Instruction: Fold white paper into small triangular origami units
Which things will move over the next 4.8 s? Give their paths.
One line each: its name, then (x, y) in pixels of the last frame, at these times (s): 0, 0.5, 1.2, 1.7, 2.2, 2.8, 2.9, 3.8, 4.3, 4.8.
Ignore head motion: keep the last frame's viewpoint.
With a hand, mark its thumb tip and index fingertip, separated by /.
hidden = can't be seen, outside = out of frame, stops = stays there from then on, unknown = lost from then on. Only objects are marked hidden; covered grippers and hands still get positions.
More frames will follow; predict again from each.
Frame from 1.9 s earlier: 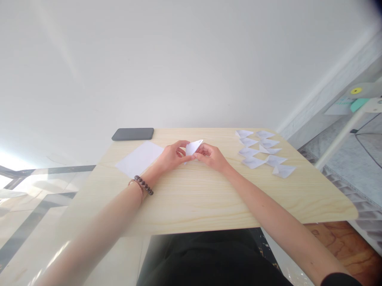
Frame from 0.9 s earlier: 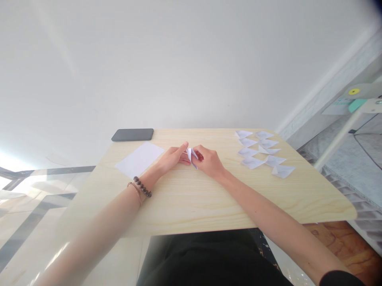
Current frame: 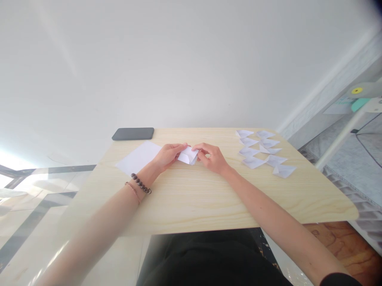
left hand: (188, 145)/(193, 150) (189, 147)/(192, 149) (189, 147)/(191, 150) (191, 150)/(191, 153) (189, 147)/(191, 151) (191, 149)/(193, 150) (191, 149)/(193, 150) (189, 147)/(195, 154) (195, 156)/(196, 156) (190, 148)/(194, 155)
right hand: (200, 154)/(192, 152) (196, 153)/(198, 160) (195, 153)/(197, 160) (195, 155)/(196, 159) (197, 152)/(197, 158) (199, 149)/(199, 154) stops

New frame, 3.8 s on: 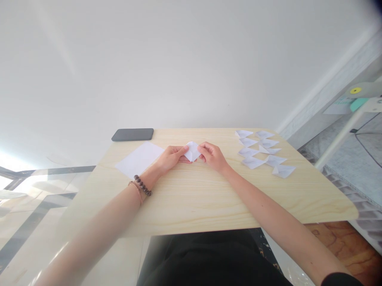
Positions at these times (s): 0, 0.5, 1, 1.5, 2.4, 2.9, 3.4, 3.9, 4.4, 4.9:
folded white origami paper: (192, 152) (191, 152) (191, 153) (193, 159) (190, 153) (189, 153) (188, 160) (191, 159) stops
left hand: (188, 147)/(195, 155) (194, 157)/(195, 156) (189, 148)/(194, 155) (194, 162)/(193, 164) (191, 152)/(193, 155) (192, 155)/(193, 153) (190, 149)/(191, 153) (192, 160)/(192, 152) (188, 158)/(191, 159) (187, 156)/(188, 157)
right hand: (199, 148)/(199, 153) (198, 150)/(198, 155) (198, 150)/(198, 155) (197, 151)/(198, 157) (198, 151)/(199, 156) (197, 152)/(202, 160) (196, 156)/(202, 164) (197, 156)/(202, 160) (199, 162)/(195, 155) (198, 154)/(197, 158)

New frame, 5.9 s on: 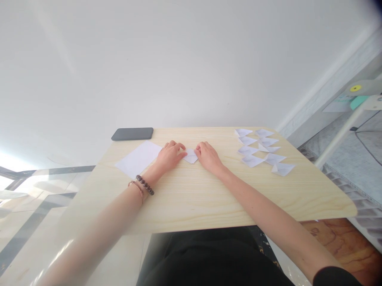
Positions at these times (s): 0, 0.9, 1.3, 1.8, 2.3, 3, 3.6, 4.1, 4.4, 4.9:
folded white origami paper: (191, 156) (190, 155) (188, 156) (188, 157) (190, 154) (188, 154) (187, 157) (190, 151) (188, 149) (185, 149)
left hand: (186, 153)/(185, 150) (190, 154)/(190, 147) (190, 152)/(190, 150) (188, 148)/(189, 152) (188, 147)/(191, 150) (189, 151)/(191, 152) (188, 148)/(189, 151) (187, 145)/(190, 149) (188, 149)/(191, 148) (186, 147)/(187, 146)
right hand: (197, 150)/(197, 150) (195, 153)/(196, 155) (194, 154)/(194, 155) (195, 154)/(195, 157) (197, 149)/(197, 153) (195, 151)/(196, 156) (194, 153)/(195, 157) (197, 148)/(199, 154) (197, 148)/(198, 155) (193, 157)/(194, 162)

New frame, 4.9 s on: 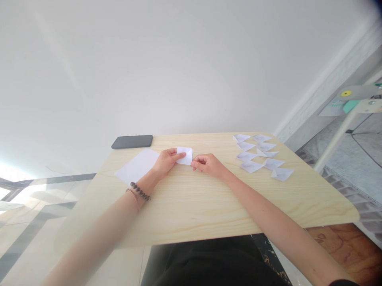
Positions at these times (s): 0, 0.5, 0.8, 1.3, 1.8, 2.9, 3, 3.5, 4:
folded white origami paper: (185, 156) (187, 157) (188, 155) (192, 154) (193, 154) (190, 158) stops
left hand: (185, 154)/(186, 153) (188, 156)/(189, 156) (191, 163)/(190, 157) (188, 159)/(187, 154) (188, 158)/(189, 156) (187, 162)/(189, 161) (187, 162)/(189, 161) (186, 160)/(187, 159) (185, 159)/(186, 159)
right hand: (193, 164)/(194, 169) (194, 159)/(195, 166) (195, 158)/(197, 165) (194, 163)/(193, 166) (195, 159)/(196, 160) (196, 163)/(193, 160) (195, 163)/(193, 162) (196, 158)/(193, 158) (197, 158)/(193, 156)

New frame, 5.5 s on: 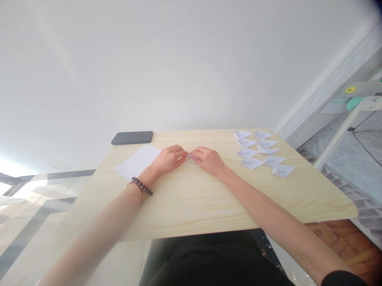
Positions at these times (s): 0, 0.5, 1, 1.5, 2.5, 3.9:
left hand: (186, 157)/(189, 157) (185, 153)/(186, 154) (185, 153)/(186, 154) (188, 156)/(188, 158) (185, 151)/(189, 152) (184, 149)/(188, 160)
right hand: (193, 157)/(189, 157) (195, 154)/(193, 156) (196, 153)/(198, 158) (195, 156)/(197, 163) (196, 154)/(198, 162) (194, 158)/(194, 165)

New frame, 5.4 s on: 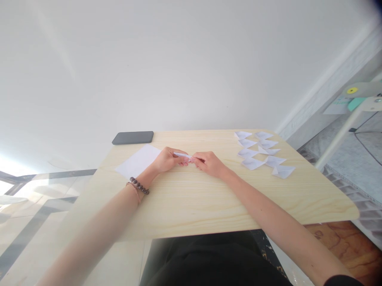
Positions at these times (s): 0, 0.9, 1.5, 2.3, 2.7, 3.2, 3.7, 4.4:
left hand: (189, 159)/(191, 160) (190, 159)/(190, 159) (188, 152)/(191, 151) (190, 156)/(190, 150) (186, 158)/(182, 163) (188, 157)/(182, 161) (189, 155)/(192, 154) (191, 154)/(193, 155)
right hand: (193, 160)/(195, 167) (193, 159)/(193, 165) (190, 162)/(195, 165) (194, 158)/(196, 160) (192, 159)/(192, 158) (193, 155)/(196, 159) (194, 155)/(196, 155) (196, 156)/(192, 153)

